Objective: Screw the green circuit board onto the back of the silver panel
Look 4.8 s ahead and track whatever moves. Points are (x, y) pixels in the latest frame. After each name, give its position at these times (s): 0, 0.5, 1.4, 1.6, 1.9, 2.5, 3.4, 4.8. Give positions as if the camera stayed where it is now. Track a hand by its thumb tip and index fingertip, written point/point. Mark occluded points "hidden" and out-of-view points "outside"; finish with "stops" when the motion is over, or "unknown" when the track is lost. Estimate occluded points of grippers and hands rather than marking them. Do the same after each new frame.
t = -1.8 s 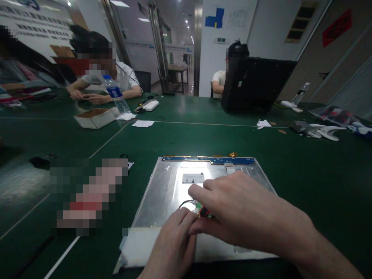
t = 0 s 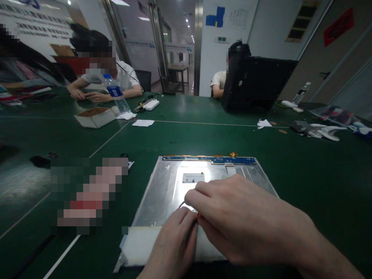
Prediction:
right hand: (204, 222)/(198, 219) (202, 217)/(198, 214) (203, 228)/(198, 217) (196, 216)/(197, 209) (204, 219)/(198, 216) (194, 224)/(198, 210) (205, 220)/(198, 217) (201, 219)/(196, 212)

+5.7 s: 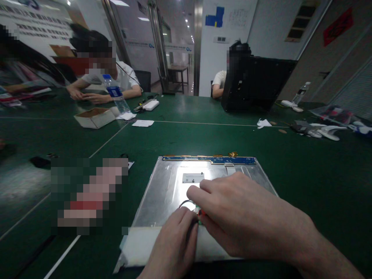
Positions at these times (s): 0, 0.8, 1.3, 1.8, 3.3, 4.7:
right hand: (204, 216)/(198, 212) (196, 214)/(201, 208) (196, 217)/(198, 205) (202, 216)/(199, 210) (203, 217)/(199, 212) (204, 221)/(199, 214)

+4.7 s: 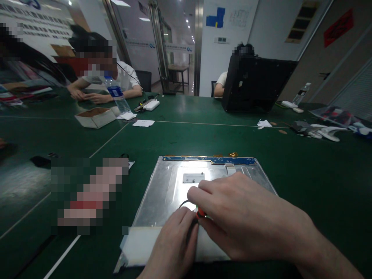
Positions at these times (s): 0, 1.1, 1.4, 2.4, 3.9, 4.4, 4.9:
orange and black screwdriver: (201, 212) (200, 211) (203, 211) (212, 202) hidden (243, 158) (244, 159)
left hand: (194, 227)/(201, 228) (194, 224)/(200, 229) (194, 224)/(200, 232) (198, 227)/(202, 219) (218, 183)/(222, 185) (229, 190)/(233, 192) (232, 193)/(234, 193)
right hand: (204, 221)/(200, 214) (205, 216)/(200, 213) (202, 214)/(199, 210) (209, 206)/(208, 201) unknown

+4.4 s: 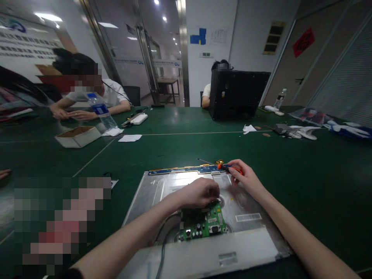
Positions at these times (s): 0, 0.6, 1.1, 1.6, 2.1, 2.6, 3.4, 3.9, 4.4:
orange and black screwdriver: (224, 167) (225, 167) (225, 167) (232, 153) (238, 173) (231, 181) stops
right hand: (228, 168)/(228, 167) (229, 169)/(229, 167) (229, 170)/(230, 166) (236, 154)/(239, 149) (243, 171)/(249, 160) (232, 181)/(235, 168) (225, 185)/(229, 165) stops

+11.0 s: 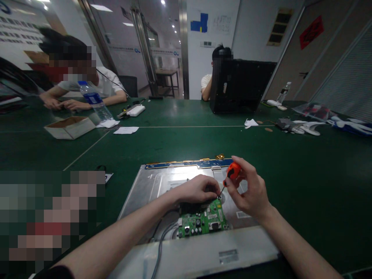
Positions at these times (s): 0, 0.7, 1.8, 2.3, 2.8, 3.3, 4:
orange and black screwdriver: (231, 175) (230, 175) (231, 177) (231, 176) (230, 176) (231, 178) (228, 184)
right hand: (229, 181)/(232, 160) (228, 181)/(231, 160) (227, 181)/(230, 162) (228, 181)/(231, 160) (229, 182)/(230, 160) (227, 180)/(229, 165) (223, 185)/(221, 173)

